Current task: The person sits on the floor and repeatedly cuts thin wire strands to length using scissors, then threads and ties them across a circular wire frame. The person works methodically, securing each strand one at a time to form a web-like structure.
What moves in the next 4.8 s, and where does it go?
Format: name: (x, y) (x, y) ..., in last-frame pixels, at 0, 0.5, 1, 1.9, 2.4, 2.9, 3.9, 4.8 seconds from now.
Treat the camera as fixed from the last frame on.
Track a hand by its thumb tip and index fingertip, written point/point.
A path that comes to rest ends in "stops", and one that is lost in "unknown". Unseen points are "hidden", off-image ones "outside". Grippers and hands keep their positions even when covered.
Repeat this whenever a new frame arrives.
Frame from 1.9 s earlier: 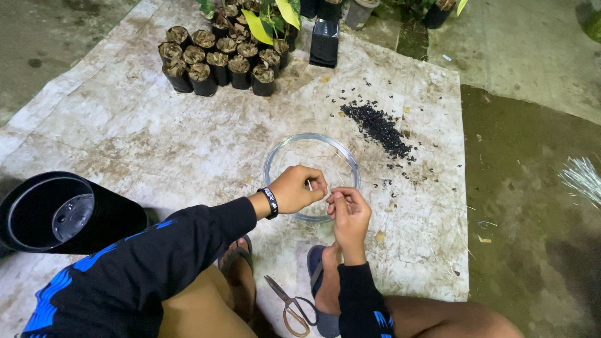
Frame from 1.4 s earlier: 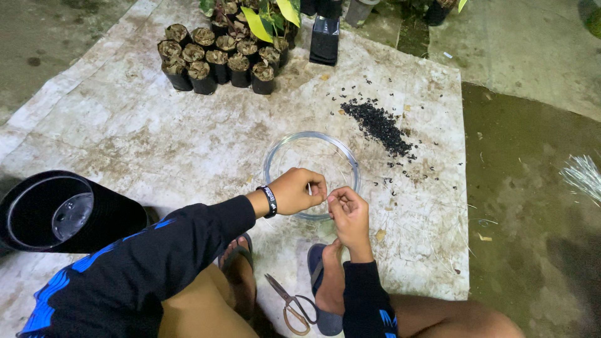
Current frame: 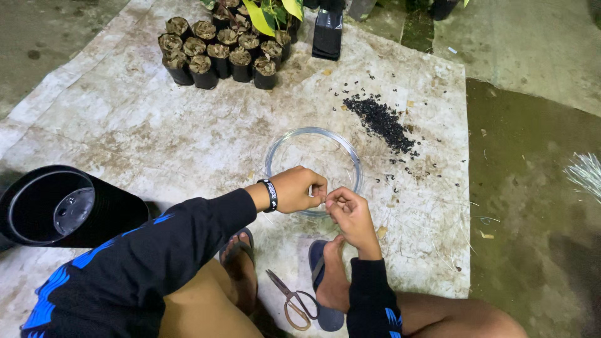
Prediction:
thin wire strand: (325, 200) (327, 199) (330, 198) (335, 193) (336, 185) (343, 189) (334, 184) (336, 199)
left hand: (321, 201)/(318, 198) (320, 198)/(319, 196) (321, 198)/(320, 198) (324, 190)/(320, 191) (335, 186)/(330, 186) (340, 189)/(337, 187) (326, 184)/(320, 183) (325, 197)/(319, 194)
right hand: (329, 202)/(328, 202) (331, 199)/(331, 201) (334, 200)/(333, 201) (349, 193)/(348, 193) (341, 188)/(338, 189) (355, 189)/(353, 195) (404, 188)/(400, 192) (349, 202)/(350, 203)

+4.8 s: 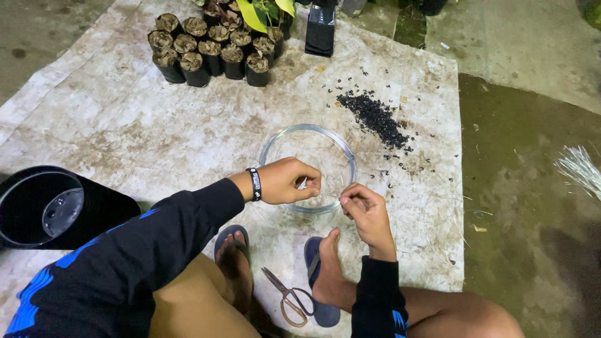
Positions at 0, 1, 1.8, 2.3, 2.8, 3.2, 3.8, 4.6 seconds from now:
right hand: (342, 200)/(342, 201) (337, 200)/(336, 200) (333, 202)/(330, 200) (329, 205)/(327, 204) (331, 210)/(326, 207) (327, 207)/(327, 207) (344, 205)/(344, 207) (359, 204)/(358, 207)

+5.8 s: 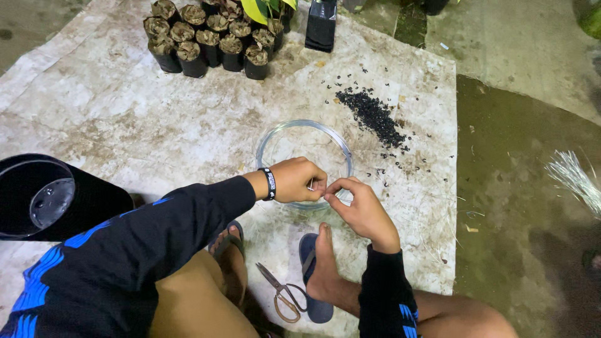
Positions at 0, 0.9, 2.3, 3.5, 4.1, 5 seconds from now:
thin wire strand: (324, 193) (333, 195) (328, 194) (322, 194) (318, 197) (328, 176)
left hand: (319, 196)/(316, 193) (312, 187)/(309, 188) (311, 185)/(306, 186) (309, 186)/(304, 186) (315, 196)/(312, 194) (326, 173)/(325, 175)
right hand: (326, 197)/(329, 194) (356, 206)/(356, 207) (346, 204)/(345, 204) (334, 204)/(333, 204) (319, 200)/(319, 201) (327, 181)/(325, 180)

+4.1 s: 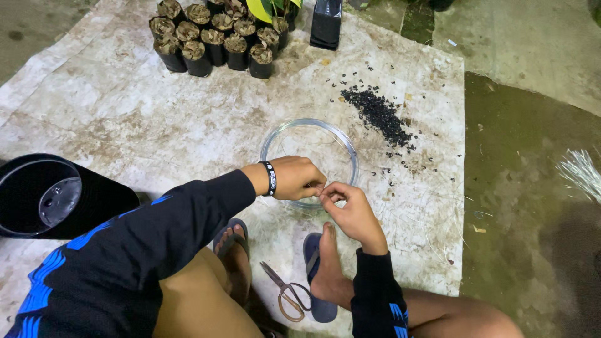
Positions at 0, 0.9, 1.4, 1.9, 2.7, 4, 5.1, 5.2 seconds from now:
thin wire strand: (320, 194) (330, 174) (324, 172) (330, 173) (326, 196) (328, 178) (329, 186) (328, 188)
left hand: (316, 194)/(314, 191) (328, 171)/(327, 173) (325, 165)/(325, 167) (326, 163)/(325, 164) (300, 193)/(302, 197) (325, 177)/(323, 177) (326, 187)/(322, 186) (324, 188)/(321, 188)
right hand: (320, 198)/(320, 199) (329, 178)/(327, 178) (319, 183)/(316, 181) (342, 179)/(342, 178) (377, 210)/(385, 204) (353, 223)/(349, 225) (311, 246)/(308, 252) (288, 280)/(295, 279)

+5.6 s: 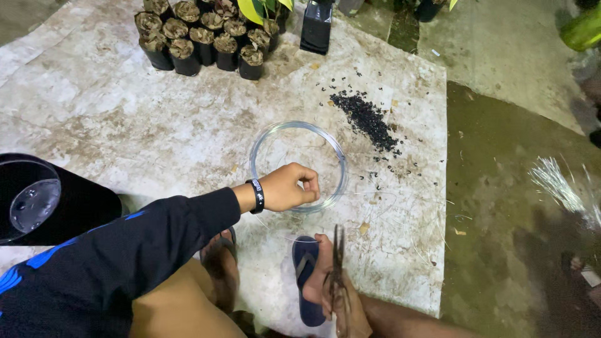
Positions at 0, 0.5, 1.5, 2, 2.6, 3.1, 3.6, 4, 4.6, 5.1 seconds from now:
metal scissors: (338, 274) (326, 249) (330, 245) (330, 246) (331, 238) (330, 236) (325, 229) (323, 231) (283, 291) (269, 294)
thin wire strand: (317, 197) (323, 196) (324, 198) (324, 198) (327, 206) (325, 204) (322, 200) (322, 201) (325, 179) (335, 192)
left hand: (315, 197)/(312, 197) (321, 197)/(317, 196) (321, 198)/(319, 198) (320, 199)/(318, 199) (324, 209)/(320, 207) (321, 208)/(319, 206) (320, 199)/(315, 200) (318, 202)/(314, 201) (322, 179)/(317, 181) (332, 193)/(330, 191)
right hand: (325, 291)/(325, 273) (311, 266)/(316, 245) (319, 249)/(318, 245) (319, 250)/(319, 247) (320, 250)/(316, 239) (318, 246)/(317, 239) (316, 232)/(315, 236) (314, 234)/(312, 241) (281, 296)/(294, 289) (331, 222)/(328, 213)

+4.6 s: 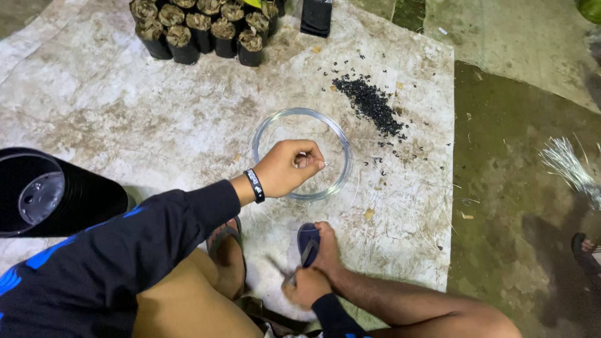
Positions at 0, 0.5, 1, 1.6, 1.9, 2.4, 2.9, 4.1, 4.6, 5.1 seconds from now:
metal scissors: (287, 277) (273, 280) stops
thin wire strand: (325, 165) (335, 179) (337, 186) (307, 147) (311, 140) (316, 134) (300, 147) (301, 148) (292, 158) (291, 152)
left hand: (321, 166)/(317, 168) (331, 179)/(330, 177) (335, 187)/(332, 185) (308, 145)/(308, 146) (311, 140)/(309, 142) (311, 136)/(313, 136) (298, 145)/(302, 144) (294, 132)/(294, 132) (294, 127)/(294, 126) (296, 127)/(296, 127)
right hand: (285, 282)/(297, 275) (333, 209)/(329, 200) (341, 187)/(342, 187) (435, 178)/(434, 180) (462, 194)/(468, 197) (363, 202)/(358, 202) (362, 187)/(359, 184) (306, 175)/(306, 174) (288, 193)/(291, 191) (274, 205)/(276, 205)

